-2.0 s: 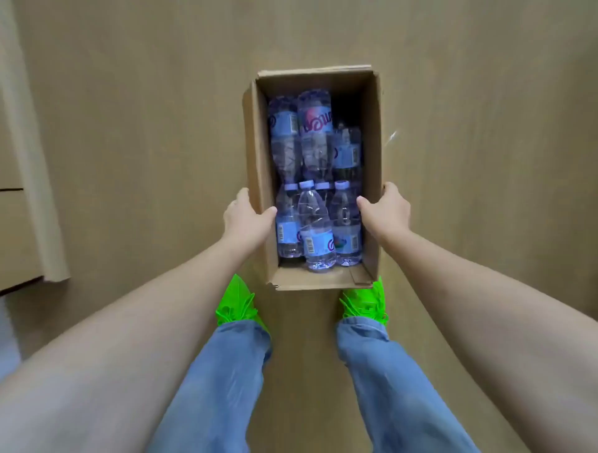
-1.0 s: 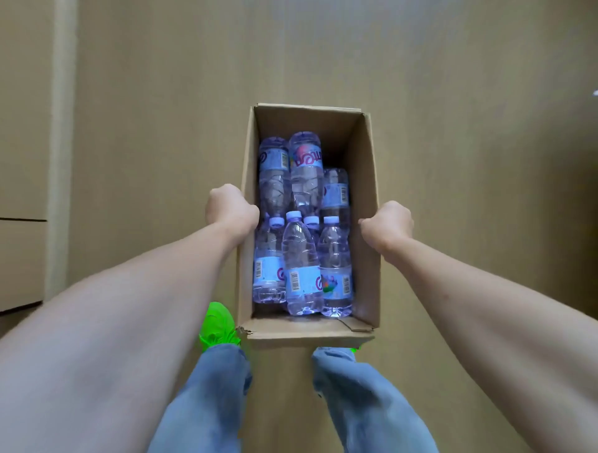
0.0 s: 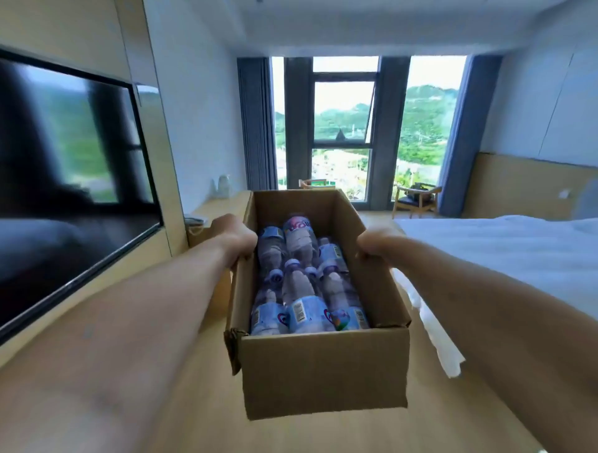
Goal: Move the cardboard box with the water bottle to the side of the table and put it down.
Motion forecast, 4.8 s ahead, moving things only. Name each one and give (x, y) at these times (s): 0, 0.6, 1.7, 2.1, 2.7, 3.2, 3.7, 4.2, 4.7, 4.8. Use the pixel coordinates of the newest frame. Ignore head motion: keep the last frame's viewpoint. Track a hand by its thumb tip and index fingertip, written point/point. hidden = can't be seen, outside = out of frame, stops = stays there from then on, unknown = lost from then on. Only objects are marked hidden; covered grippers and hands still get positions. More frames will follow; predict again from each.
open cardboard box: (316, 299) (287, 227) (289, 187) (294, 180) (288, 183) (280, 199) (277, 222) (274, 243) (272, 250) (272, 250)
water bottle with blue label: (304, 301) (275, 216) (284, 180) (290, 173) (285, 180) (279, 199) (280, 222) (280, 242) (280, 249) (280, 249)
water bottle with blue label: (343, 301) (300, 219) (295, 183) (299, 175) (293, 181) (286, 200) (285, 221) (283, 240) (282, 247) (282, 247)
water bottle with pink and blue label: (300, 239) (282, 196) (287, 174) (290, 168) (284, 176) (276, 196) (271, 223) (267, 245) (265, 254) (265, 254)
water bottle with blue label: (268, 306) (255, 217) (274, 179) (282, 172) (279, 179) (273, 197) (275, 220) (277, 241) (277, 248) (277, 248)
water bottle with blue label: (271, 248) (262, 198) (277, 173) (282, 168) (277, 175) (270, 195) (267, 222) (265, 245) (264, 254) (263, 254)
left hand: (246, 248)/(242, 245) (248, 195)/(245, 188) (271, 173)/(269, 169) (278, 168)/(276, 166) (274, 176)/(273, 175) (266, 195)/(266, 195) (266, 223)/(266, 221) (270, 247)/(269, 244) (271, 254)/(271, 253) (271, 253)/(269, 255)
right hand: (359, 255)/(363, 253) (314, 200)/(318, 195) (302, 176)/(304, 173) (305, 168)/(306, 166) (296, 175)/(297, 173) (289, 194)/(289, 194) (284, 219)/(285, 218) (280, 239)/(280, 238) (278, 245)/(278, 244) (278, 245)/(279, 243)

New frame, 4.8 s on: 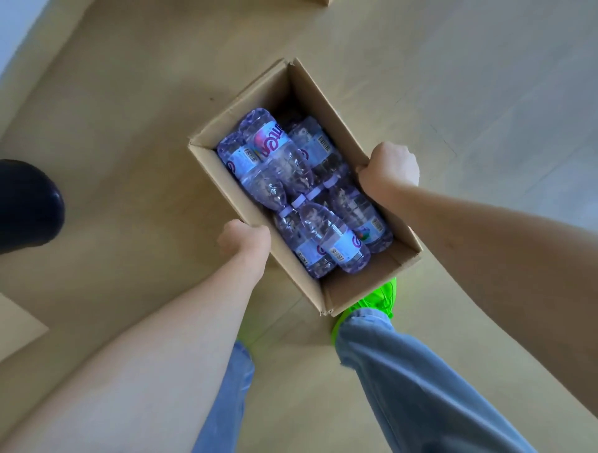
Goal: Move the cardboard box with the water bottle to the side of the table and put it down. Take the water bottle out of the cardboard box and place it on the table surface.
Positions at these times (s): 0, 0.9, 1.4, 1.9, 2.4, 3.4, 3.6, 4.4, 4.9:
water bottle with blue label: (361, 216) (345, 202) (345, 207) (359, 217) outside hidden hidden hidden hidden
left hand: (262, 228)/(250, 230) (330, 238)/(310, 201) (334, 220)/(312, 216) (342, 231)/(318, 212) unknown
right hand: (372, 168)/(379, 172) (336, 229)/(349, 188) (333, 226)/(350, 183) (361, 234)/(364, 204) unknown

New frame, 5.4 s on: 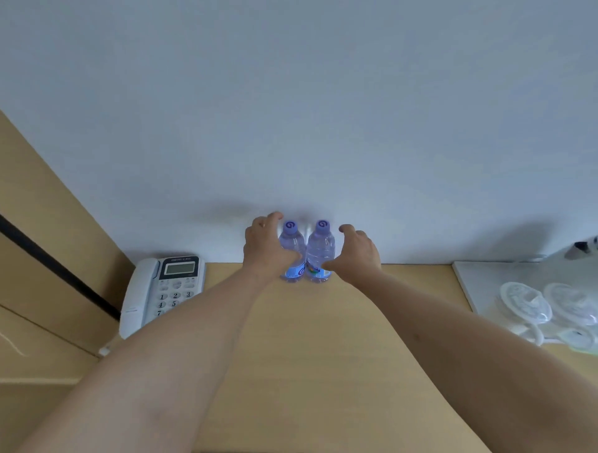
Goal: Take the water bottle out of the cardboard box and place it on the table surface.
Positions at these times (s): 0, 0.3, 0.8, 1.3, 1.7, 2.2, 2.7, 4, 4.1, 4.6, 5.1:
left hand: (297, 252)/(281, 217) (330, 272)/(325, 225) outside outside outside outside outside outside outside outside outside
right hand: (326, 263)/(341, 233) (356, 294)/(382, 246) outside outside outside outside outside outside outside outside outside

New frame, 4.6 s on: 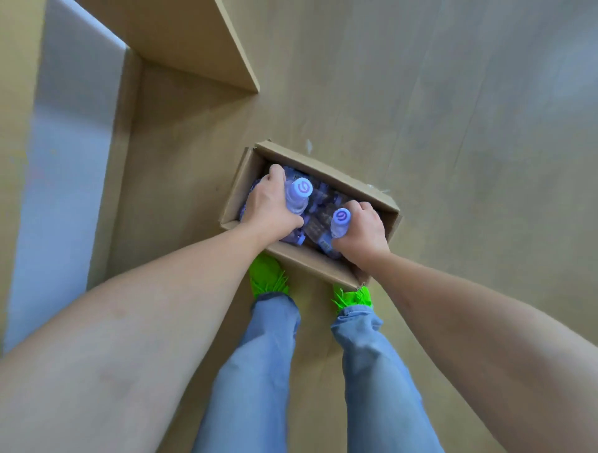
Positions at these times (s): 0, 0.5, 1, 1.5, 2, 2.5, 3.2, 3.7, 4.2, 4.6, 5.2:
water bottle with pink and blue label: (292, 196) outside hidden hidden hidden hidden outside outside stops
water bottle with blue label: (337, 234) (441, 12) hidden hidden hidden hidden hidden hidden hidden hidden hidden
right hand: (337, 240)/(344, 222) (403, 59)/outside unknown

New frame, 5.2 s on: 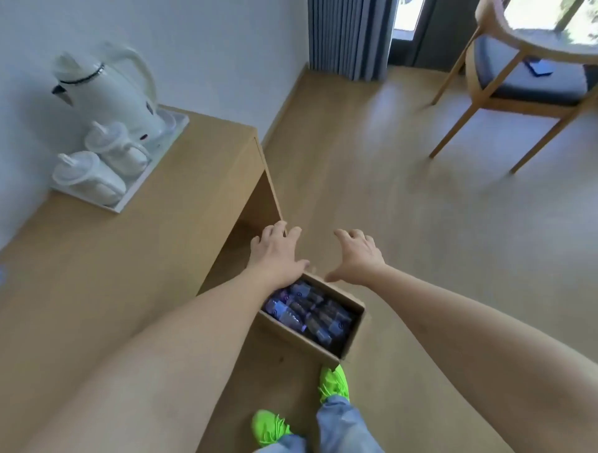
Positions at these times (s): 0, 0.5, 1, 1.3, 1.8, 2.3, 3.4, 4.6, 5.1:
water bottle with blue label: (285, 314) (285, 314) (285, 314) (285, 314) (284, 314) (286, 308) (243, 175) outside outside
water bottle with blue label: (329, 322) (329, 322) (329, 322) (329, 322) (329, 324) (324, 321) (309, 176) outside outside
left hand: (309, 257)/(298, 228) (303, 298)/(297, 279) (297, 318)/(301, 303) (288, 319)/(298, 309) (292, 323)/(299, 312) (288, 314)/(297, 309) (255, 183)/(240, 164) outside outside
right hand: (322, 278)/(337, 231) (326, 320)/(340, 296) (316, 326)/(330, 312) (319, 330)/(330, 311) (325, 329)/(331, 313) (319, 330)/(328, 316) (290, 196)/(309, 157) outside outside

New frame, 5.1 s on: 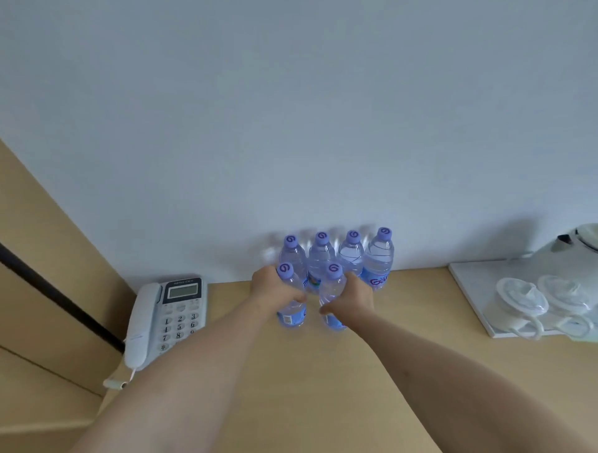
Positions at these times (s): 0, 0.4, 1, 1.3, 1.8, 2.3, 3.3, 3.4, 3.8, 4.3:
water bottle with blue label: (334, 297) (324, 289) (326, 288) (326, 288) (326, 288) (326, 288) hidden hidden hidden hidden
left hand: (305, 296)/(292, 288) (308, 288)/(299, 280) (306, 284)/(281, 261) (315, 287)/(300, 248) (459, 395)/(449, 311) outside outside outside outside outside
right hand: (318, 311)/(338, 288) (310, 302)/(331, 279) (320, 301)/(341, 271) (334, 310)/(354, 268) (484, 432)/(545, 377) outside outside outside outside outside

